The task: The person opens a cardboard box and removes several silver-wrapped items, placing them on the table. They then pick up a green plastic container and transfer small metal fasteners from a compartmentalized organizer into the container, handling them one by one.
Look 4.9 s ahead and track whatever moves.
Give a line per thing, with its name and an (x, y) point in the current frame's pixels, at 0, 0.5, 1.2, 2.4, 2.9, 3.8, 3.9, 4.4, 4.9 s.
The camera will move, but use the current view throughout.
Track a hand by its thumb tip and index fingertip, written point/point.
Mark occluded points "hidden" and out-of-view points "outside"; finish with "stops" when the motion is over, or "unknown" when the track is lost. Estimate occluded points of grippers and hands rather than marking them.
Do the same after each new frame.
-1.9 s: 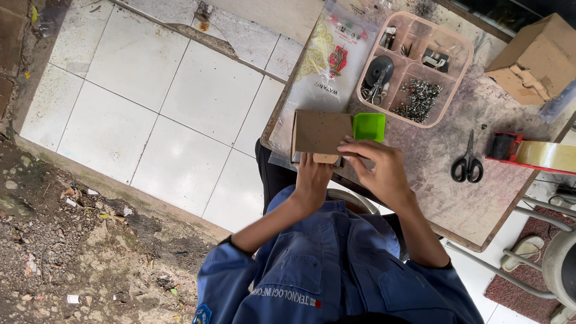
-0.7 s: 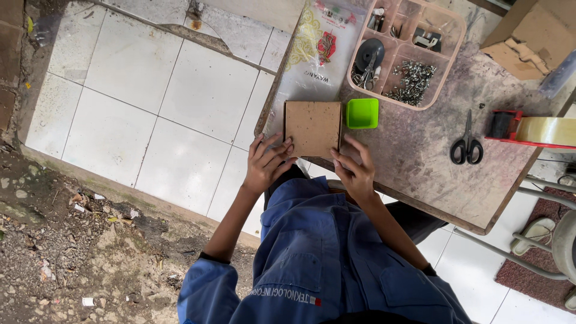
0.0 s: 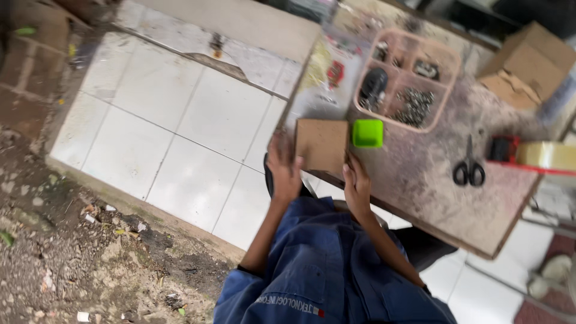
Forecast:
small brown cardboard box: (321, 146) (328, 149) (332, 184) (486, 116) (482, 105) (484, 97) stops
left hand: (299, 162)/(290, 144) (305, 156)/(302, 138) (327, 196)/(311, 170) (347, 150)/(344, 140) (347, 150)/(344, 141) (347, 151)/(345, 142) (347, 151)/(345, 142) (352, 153)/(348, 144) (353, 155)/(349, 146)
right hand: (348, 169)/(350, 155) (346, 182)/(355, 160) (354, 211)/(360, 194) (513, 140)/(510, 139) (505, 130)/(503, 129) (501, 107)/(526, 104) (506, 109)/(533, 101) (415, 133)/(416, 121) (380, 124)/(403, 98)

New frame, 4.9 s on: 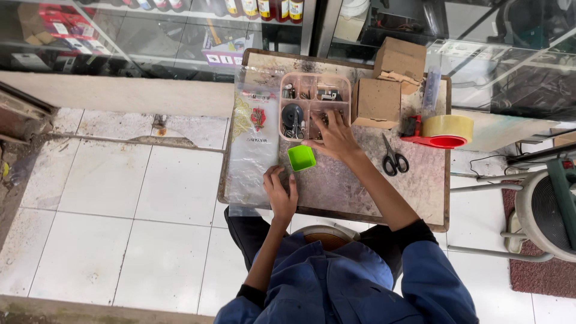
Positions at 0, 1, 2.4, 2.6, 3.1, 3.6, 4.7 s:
small green plastic container: (301, 157) (314, 155) (319, 157) (319, 156) (317, 156) (319, 156) hidden
handful of small metal fasteners: (324, 124) hidden (335, 121) (337, 118) (342, 119) (335, 120) (319, 150)
left hand: (291, 180)/(285, 174) (332, 174)/(307, 150) (335, 171)/(301, 144) (335, 170)/(301, 143) (333, 170)/(302, 143) (335, 169)/(302, 143) (286, 176)/(284, 148)
right hand: (303, 148)/(314, 122) (316, 150)/(311, 138) (324, 105)/(335, 117) (331, 98)/(337, 111) (345, 98)/(344, 106) (339, 106)/(342, 112) (320, 139)/(322, 156)

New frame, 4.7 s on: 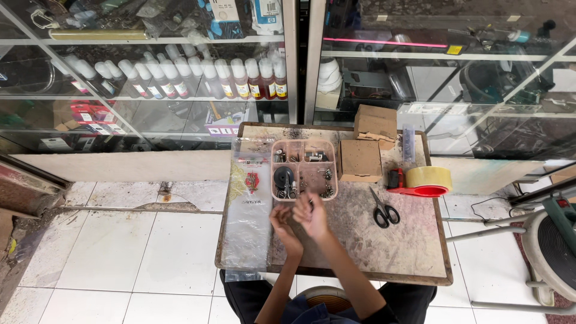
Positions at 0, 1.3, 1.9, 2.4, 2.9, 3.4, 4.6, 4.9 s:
handful of small metal fasteners: (309, 208) (293, 240) (292, 243) (289, 237) (286, 233) stops
left hand: (278, 236)/(276, 209) (291, 229)/(299, 229) (287, 228)/(292, 232) (281, 221)/(286, 219) (277, 223)/(284, 214) (278, 222)/(289, 210) stops
right hand: (309, 197)/(312, 213) (290, 230)/(285, 231) (282, 236)/(276, 231) (282, 232)/(271, 235) (299, 230)/(295, 229) (297, 234)/(285, 226) (298, 232)/(295, 231) (293, 237)/(286, 233)

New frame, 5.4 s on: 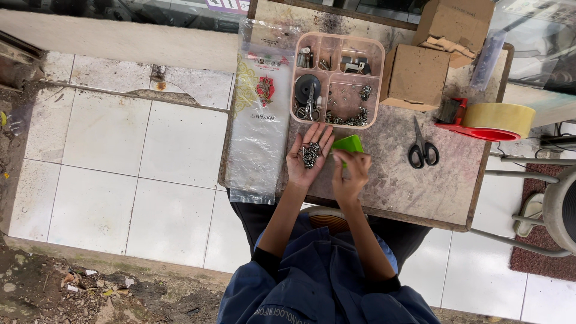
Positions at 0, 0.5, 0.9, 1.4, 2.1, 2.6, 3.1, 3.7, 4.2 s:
right hand: (340, 159)/(334, 155) (352, 162)/(349, 159) (359, 161)/(354, 157) (339, 173)/(336, 169) (319, 164)/(310, 161) (338, 157)/(332, 153) (346, 155)/(340, 149) (313, 173)/(313, 159) (311, 170)/(305, 164)

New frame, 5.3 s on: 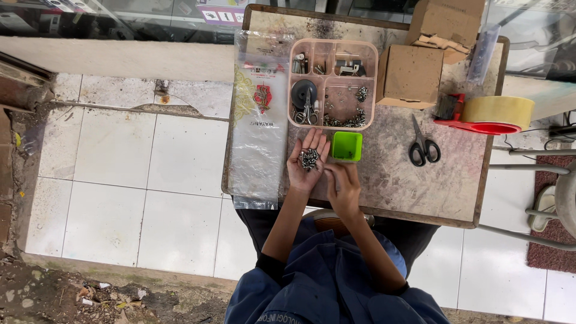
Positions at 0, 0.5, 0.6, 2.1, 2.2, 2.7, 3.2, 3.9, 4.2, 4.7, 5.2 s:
right hand: (329, 173)/(325, 170) (353, 153)/(350, 153) (353, 153)/(349, 153) (325, 156)/(322, 153) (324, 155)/(323, 154) (329, 154)/(328, 153) (328, 157)/(329, 153) (323, 161)/(324, 164) (325, 163)/(324, 165) (343, 158)/(343, 156) (328, 163)/(327, 158)

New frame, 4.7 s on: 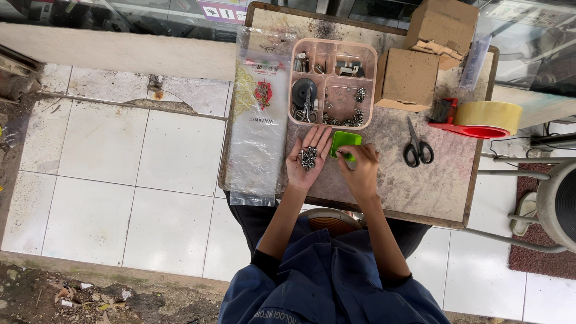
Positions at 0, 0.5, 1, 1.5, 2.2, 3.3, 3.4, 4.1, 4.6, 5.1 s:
right hand: (341, 157)/(341, 155) (327, 161)/(326, 155) (315, 164)/(312, 157) (317, 163)/(318, 160) (335, 156)/(336, 153) (315, 167)/(323, 160) (315, 166)/(322, 161) (322, 164)/(324, 161) (319, 162)/(321, 160) (347, 156)/(345, 154)

